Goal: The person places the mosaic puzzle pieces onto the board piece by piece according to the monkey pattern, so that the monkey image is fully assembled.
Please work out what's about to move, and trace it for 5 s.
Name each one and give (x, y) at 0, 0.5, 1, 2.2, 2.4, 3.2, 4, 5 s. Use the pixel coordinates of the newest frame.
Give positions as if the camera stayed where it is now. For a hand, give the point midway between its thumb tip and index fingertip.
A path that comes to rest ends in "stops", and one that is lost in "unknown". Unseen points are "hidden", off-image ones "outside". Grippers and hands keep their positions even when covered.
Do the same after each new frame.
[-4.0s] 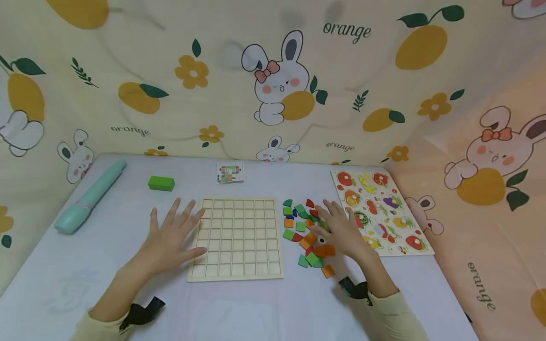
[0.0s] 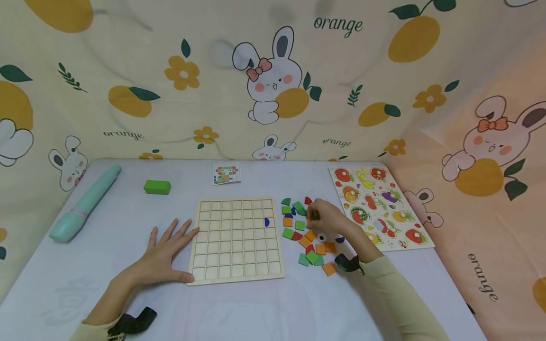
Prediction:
orange square tile: (310, 224) (311, 223) (264, 216) (258, 224) stops
red quarter-circle tile: (308, 201) (308, 201) (308, 201) (308, 201) (308, 201) (308, 201) (309, 203) (259, 211)
right hand: (312, 223) (314, 223) (270, 214) (262, 222) (266, 219) (314, 199) (312, 201) (263, 207)

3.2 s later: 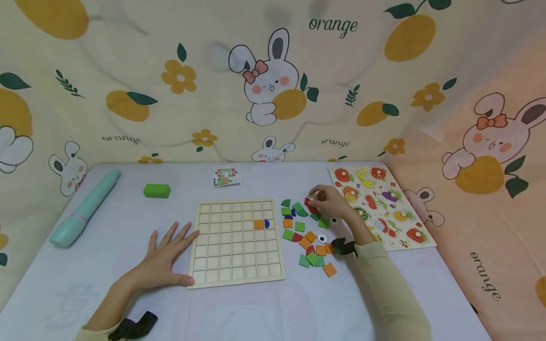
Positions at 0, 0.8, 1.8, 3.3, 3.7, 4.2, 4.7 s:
red quarter-circle tile: (308, 202) (308, 204) (259, 213) stops
right hand: (314, 200) (311, 201) (262, 209) (278, 206) (303, 203) (323, 208) (312, 210)

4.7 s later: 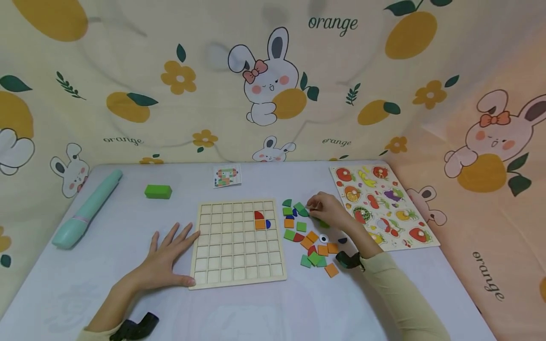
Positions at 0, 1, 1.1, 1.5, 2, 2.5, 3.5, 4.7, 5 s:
red quarter-circle tile: (311, 210) (288, 220) (276, 228) (260, 235) stops
right hand: (313, 210) (292, 217) (281, 225) (263, 232) (265, 231) (266, 234) (267, 235) (342, 219) (339, 220)

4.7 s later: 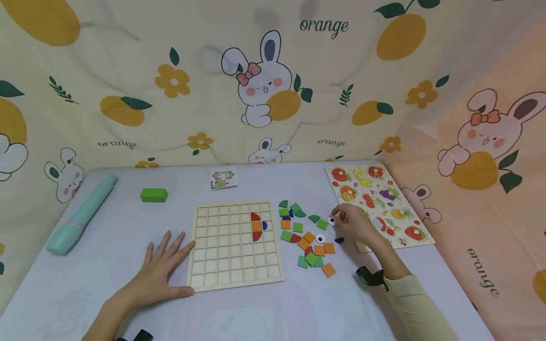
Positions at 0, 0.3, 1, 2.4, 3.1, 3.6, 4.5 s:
round white eye tile: (332, 221) (331, 220) (329, 217) (249, 219) (307, 204) hidden hidden
right hand: (338, 219) (335, 220) (330, 216) (254, 216) (311, 201) (307, 202) (303, 221)

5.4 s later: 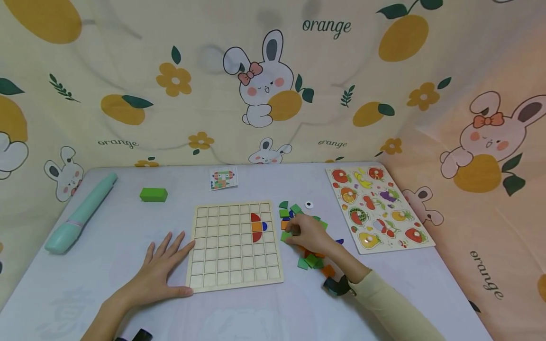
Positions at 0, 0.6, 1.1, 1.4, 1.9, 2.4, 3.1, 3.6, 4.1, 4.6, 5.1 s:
green square tile: (303, 263) (303, 263) (303, 263) (303, 263) (303, 263) (303, 263) (291, 254) (253, 237) (247, 240) stops
right hand: (290, 237) (289, 237) (290, 235) (290, 236) (297, 256) (305, 267) (293, 258) (259, 235) (251, 238) stops

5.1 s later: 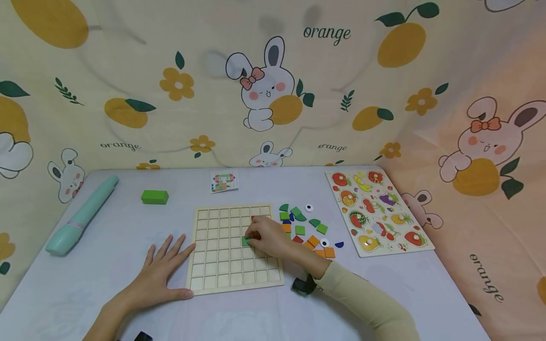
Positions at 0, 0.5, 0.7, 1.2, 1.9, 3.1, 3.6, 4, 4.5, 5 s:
round white eye tile: (309, 207) (309, 207) (309, 207) (310, 207) (309, 207) (246, 223) (246, 229) stops
right hand: (251, 241) (277, 219) (305, 206) (314, 207) (312, 207) (251, 223) (251, 229) (250, 230) (250, 228) (290, 207)

